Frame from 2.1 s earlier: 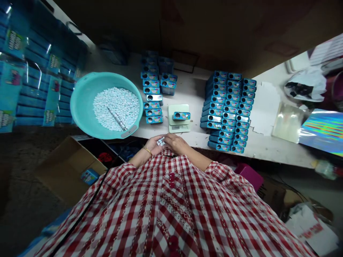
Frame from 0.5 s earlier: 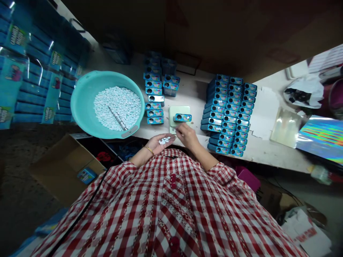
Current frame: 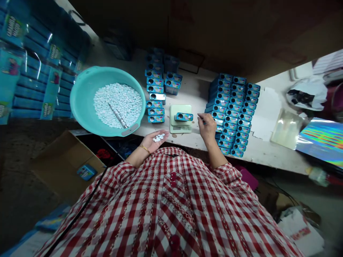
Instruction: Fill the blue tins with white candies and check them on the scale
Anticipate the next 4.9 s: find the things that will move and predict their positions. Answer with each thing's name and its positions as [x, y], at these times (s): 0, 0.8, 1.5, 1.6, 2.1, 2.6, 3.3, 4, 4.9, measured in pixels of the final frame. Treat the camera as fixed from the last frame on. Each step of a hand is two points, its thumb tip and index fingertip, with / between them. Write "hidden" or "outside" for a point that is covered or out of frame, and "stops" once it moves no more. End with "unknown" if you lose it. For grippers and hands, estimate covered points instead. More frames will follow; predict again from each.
blue candy tin: [184, 116] [184, 116] [184, 117] [184, 117] [180, 108] [173, 78] [172, 86] stops
blue candy tin: [217, 128] [217, 128] [217, 128] [217, 128] [217, 128] [215, 128] [213, 129] [183, 118] [183, 118]
handful of white candies: [159, 138] [158, 135] [163, 129] [160, 131] [152, 132] [153, 134] [166, 134] [160, 140] [161, 143]
left hand: [161, 133]/[165, 130] [161, 131]/[164, 127] [165, 126]/[170, 119] [162, 128]/[166, 121] [155, 129]/[158, 123] [156, 130]/[160, 125] [169, 131]/[173, 126] [162, 131]/[169, 130] [165, 136]/[169, 136]
right hand: [198, 118]/[195, 114] [176, 128]/[175, 121] [185, 119]/[184, 115] [188, 118]/[186, 116] [182, 111]/[180, 104] [172, 86]/[169, 85] [211, 132]/[209, 131] [166, 141]/[161, 137] [166, 144]/[163, 143]

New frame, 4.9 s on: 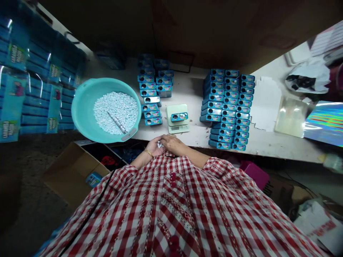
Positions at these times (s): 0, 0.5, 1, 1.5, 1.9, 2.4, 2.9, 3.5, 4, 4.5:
handful of white candies: [160, 144] [162, 138] [164, 137] [163, 145] [163, 142] [155, 141] [153, 141] [158, 139] [159, 142] [159, 143]
left hand: [164, 137]/[167, 136] [164, 131]/[170, 129] [167, 130]/[171, 128] [168, 137]/[170, 138] [166, 137]/[170, 136] [157, 136]/[160, 133] [154, 137]/[158, 132] [160, 136]/[164, 131] [160, 135]/[166, 131] [162, 137]/[167, 135]
right hand: [165, 144]/[162, 144] [179, 122]/[176, 121] [171, 130]/[167, 130] [168, 147]/[163, 147] [181, 119]/[176, 116] [188, 120]/[185, 111] [186, 119]/[184, 114] [184, 120]/[180, 116] [165, 141]/[161, 139] [178, 120]/[176, 121]

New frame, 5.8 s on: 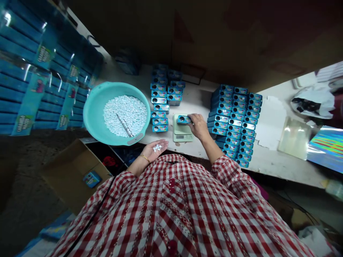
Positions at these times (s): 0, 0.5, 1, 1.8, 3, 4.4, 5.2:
blue candy tin: [185, 120] [176, 104] stops
blue candy tin: [219, 131] [219, 131] [219, 131] [199, 137] [200, 137] [200, 137] [196, 136]
pale green digital scale: [183, 128] [183, 127] [193, 138] stops
handful of white candies: [158, 148] [165, 145] [169, 145] [178, 146] [177, 151] hidden hidden
left hand: [160, 143]/[164, 139] [169, 138]/[169, 135] [186, 148]/[187, 143] [181, 140]/[184, 140] [181, 145]/[186, 146] [174, 137]/[184, 141] [138, 120]/[133, 115]
right hand: [188, 122]/[187, 115] [187, 125]/[186, 119] [196, 149]/[197, 142] [197, 140]/[194, 137] [188, 148]/[185, 145] [173, 152]/[170, 150] [198, 138]/[195, 135]

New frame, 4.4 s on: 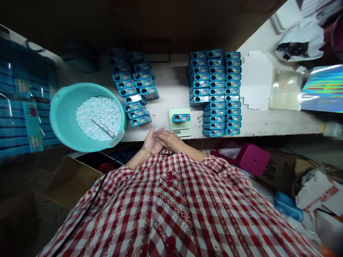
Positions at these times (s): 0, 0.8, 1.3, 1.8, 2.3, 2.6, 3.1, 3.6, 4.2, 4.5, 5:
blue candy tin: [181, 118] [178, 118] [181, 117] [181, 117] [181, 117] [181, 117] [181, 117] [181, 117] [181, 117] [180, 118] [149, 98]
handful of white candies: hidden hidden hidden [94, 125] [151, 137] [157, 133] [161, 126] [153, 144] [155, 145] [155, 140] [141, 141]
left hand: [154, 125]/[166, 126] [114, 119]/[108, 115] [120, 117]/[117, 116] [90, 118]/[92, 123] [153, 131]/[155, 130] [160, 126]/[163, 123] [160, 121]/[163, 120] [156, 138]/[159, 133] [157, 138]/[161, 133] [156, 135]/[159, 131] [141, 137]/[143, 133]
right hand: [158, 141]/[155, 139] [179, 119]/[176, 117] [189, 134]/[186, 132] [162, 148]/[160, 147] [157, 140]/[154, 137] [162, 135]/[159, 133] [178, 118]/[174, 117] [159, 144]/[154, 141] [158, 144]/[156, 144] [182, 120]/[180, 113] [160, 100]/[157, 95]

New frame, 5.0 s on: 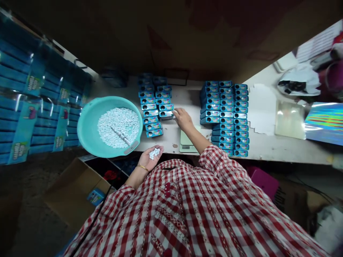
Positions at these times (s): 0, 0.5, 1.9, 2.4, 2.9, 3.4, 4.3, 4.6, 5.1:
blue candy tin: [212, 120] [213, 121] [192, 136] stops
handful of white candies: [154, 153] [165, 152] [166, 156] [174, 144] [169, 152] [164, 159] [170, 153] [159, 154] [162, 156]
left hand: [155, 149]/[157, 145] [166, 147]/[169, 143] [167, 150]/[172, 146] [177, 140]/[180, 136] [172, 145]/[176, 142] [166, 152]/[168, 150] [171, 147]/[174, 145] [161, 150]/[163, 146] [166, 150]/[166, 146]
right hand: [176, 117]/[173, 113] [210, 125]/[207, 124] [171, 155]/[168, 152] [187, 138]/[184, 136] [174, 152]/[170, 148] [170, 158]/[167, 156] [181, 144]/[177, 141] [194, 141]/[193, 129] [186, 145]/[185, 135]

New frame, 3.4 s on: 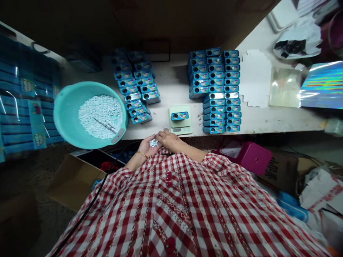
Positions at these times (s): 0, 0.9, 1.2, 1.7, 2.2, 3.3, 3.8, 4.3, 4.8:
blue candy tin: [180, 116] [180, 116] [179, 116] [179, 116] [179, 117] [156, 103] stops
blue candy tin: [200, 90] [200, 90] [200, 90] [200, 90] [200, 90] [200, 90] [200, 90] [201, 90] [181, 115]
handful of white candies: [154, 143] [159, 136] [148, 138] [151, 140] hidden [145, 141] [143, 142] [145, 140] [156, 137]
left hand: [155, 136]/[157, 133] [159, 130]/[162, 127] [150, 134]/[151, 130] [154, 133]/[154, 130] [170, 124]/[171, 120] [148, 134]/[148, 132] [146, 135]/[145, 132] [148, 133]/[148, 131] [161, 131]/[161, 128]
right hand: [160, 140]/[157, 139] [168, 125]/[164, 123] [184, 121]/[181, 109] [174, 126]/[172, 115] [175, 122]/[173, 119] [167, 113]/[167, 115] [152, 108]/[151, 108] [199, 94]/[198, 95] [180, 120]/[178, 122]

